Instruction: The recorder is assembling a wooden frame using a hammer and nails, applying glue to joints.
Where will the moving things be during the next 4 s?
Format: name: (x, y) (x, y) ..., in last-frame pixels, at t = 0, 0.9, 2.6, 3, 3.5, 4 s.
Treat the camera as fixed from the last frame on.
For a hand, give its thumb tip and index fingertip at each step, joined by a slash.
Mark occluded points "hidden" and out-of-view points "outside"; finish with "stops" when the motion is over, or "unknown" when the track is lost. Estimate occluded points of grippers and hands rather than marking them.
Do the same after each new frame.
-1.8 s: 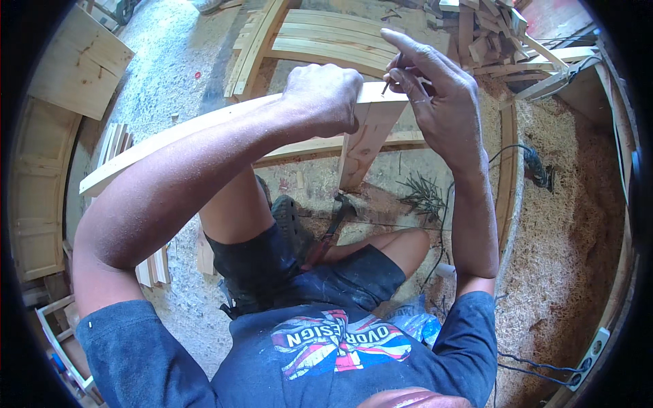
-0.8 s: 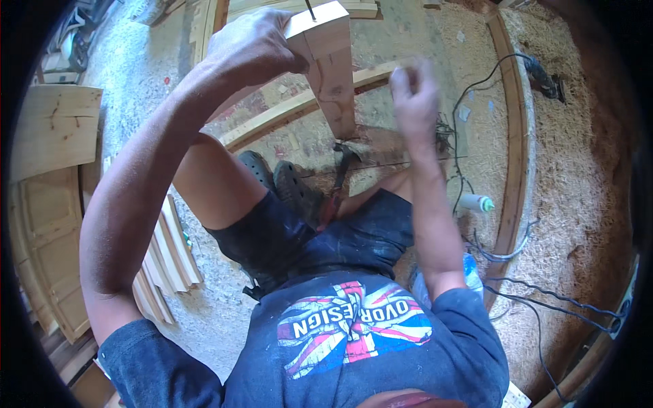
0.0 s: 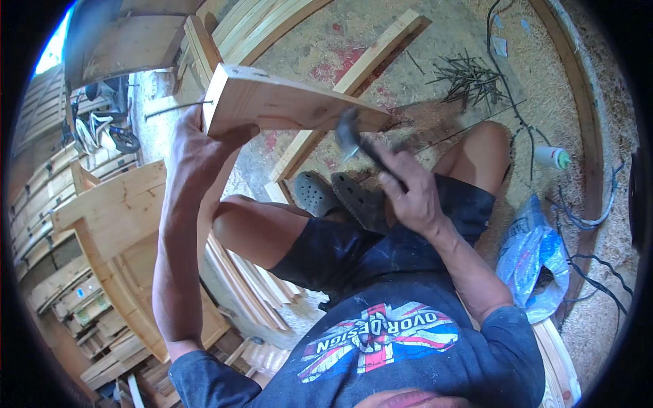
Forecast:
curved L-shaped wooden frame: (260, 100) (244, 103) (270, 94) (273, 92) (274, 96) (280, 97)
red-handled claw hammer: (372, 153) (298, 45) (46, 196) hidden hidden hidden
long steel nail: (175, 107) (176, 111) (224, 56) (228, 56) (237, 65) (257, 69)
left hand: (254, 130)/(237, 111) (257, 128)/(239, 116) (260, 120)/(244, 98) (260, 121)/(243, 92) (261, 120)/(241, 83) (267, 123)/(254, 97)
right hand: (390, 171)/(387, 143) (284, 88)/(288, 73) unknown

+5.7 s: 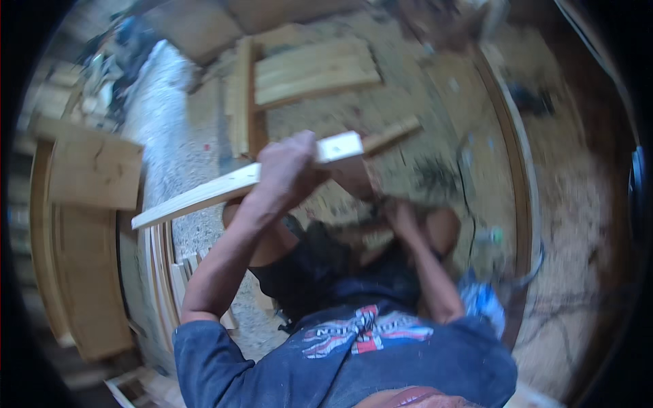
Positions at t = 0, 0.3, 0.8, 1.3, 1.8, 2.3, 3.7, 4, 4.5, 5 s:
curved L-shaped wooden frame: (240, 181) (331, 157) (336, 151) (336, 134) (255, 132) (254, 144) (245, 144) (244, 143) (245, 145) (247, 140)
red-handled claw hammer: (386, 212) (391, 218) (400, 228) (400, 228) (400, 228) (400, 228) (400, 228) (400, 228) (399, 225) (467, 114)
long steel nail: hidden hidden hidden hidden (444, 126) (345, 127) (326, 123) (329, 116) (351, 101) (352, 98)
left hand: (329, 168)/(309, 153) (331, 179)/(313, 152) (325, 168)/(307, 143) (324, 149)/(314, 119) (345, 139)/(326, 117) (343, 155)/(329, 135) (342, 141)/(325, 122) stops
right hand: (381, 212)/(389, 197) (355, 172)/(365, 129) (437, 148)/(439, 145) (452, 172)/(450, 169) (448, 116)/(443, 107) (358, 117)/(353, 102) (332, 104)/(331, 101) (329, 100)/(332, 96) (400, 213)/(409, 208) (475, 150)/(477, 125)

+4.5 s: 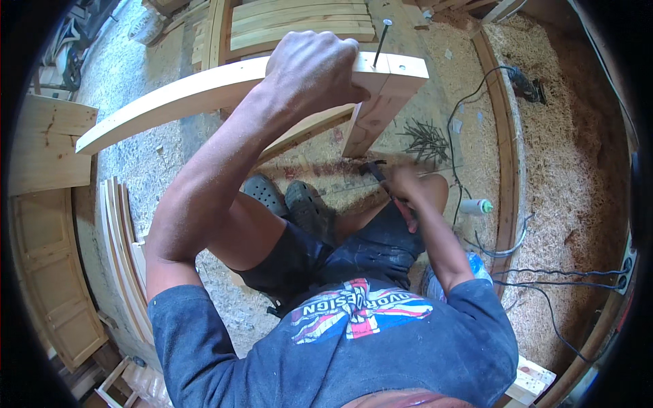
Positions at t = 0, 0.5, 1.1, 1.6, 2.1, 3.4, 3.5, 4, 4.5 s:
curved L-shaped wooden frame: (230, 84) (233, 78) (230, 87) (232, 85) (232, 85) outside outside (178, 108) (215, 151)
red-handled claw hammer: (391, 190) (536, 93) (624, 134) hidden hidden (375, 208) (370, 201) (369, 206) (369, 206)
long steel nail: (381, 44) (382, 41) (377, 49) (378, 65) (377, 66) hidden hidden hidden hidden
left hand: (356, 91)/(336, 60) (355, 90)/(339, 64) (358, 95)/(338, 70) (360, 93)/(342, 68) (362, 93)/(342, 69) (224, 31)/(207, 9) (164, 8)/(151, 1) (31, 169)/(42, 147) (140, 165)/(147, 163)
right hand: (391, 176)/(399, 172) (524, 127)/(524, 103) unknown

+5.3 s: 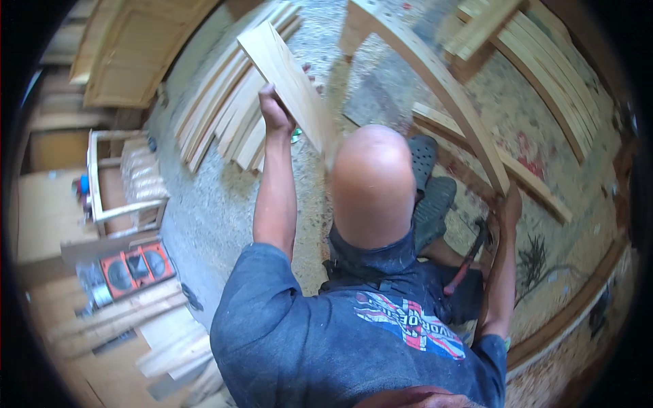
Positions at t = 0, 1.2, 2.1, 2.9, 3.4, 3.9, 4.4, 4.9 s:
curved L-shaped wooden frame: (439, 82) (406, 48) (430, 77) stops
short wooden board: (291, 90) (495, 94) (521, 179) (525, 180) (526, 181) (522, 181) (512, 168) (501, 143)
white glue bottle with green cap: (503, 340) (503, 340) hidden (603, 312) (630, 210) (626, 219) (583, 263) (496, 328)
left hand: (272, 81)/(295, 63) (505, 94)/(500, 74) (493, 187)/(495, 168) (498, 193)/(498, 173) (502, 195)/(503, 174) (499, 190)/(501, 172) (495, 185)/(495, 168) (498, 181)/(504, 164)
right hand: (499, 195)/(506, 181) (496, 190)/(503, 180) (532, 296)/(527, 294) (600, 321)/(608, 293) (610, 194)/(616, 174) (608, 200)/(613, 185) (573, 257)/(575, 254) (487, 341)/(494, 337)

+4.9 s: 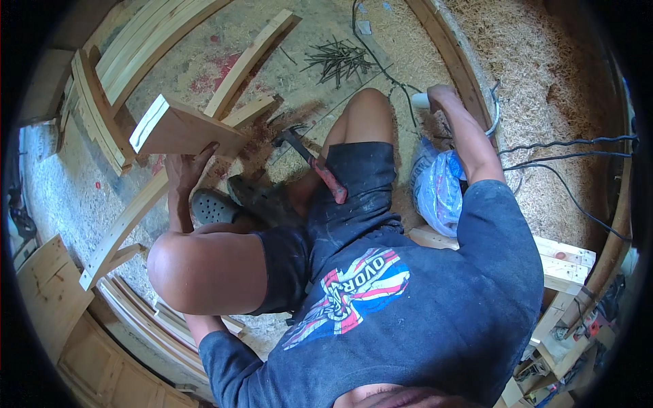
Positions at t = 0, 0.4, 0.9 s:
short wooden board: (186, 133) (189, 127) (210, 114)
right hand: (437, 113)/(435, 101) (347, 78)/(350, 43) (215, 89)/(211, 73)

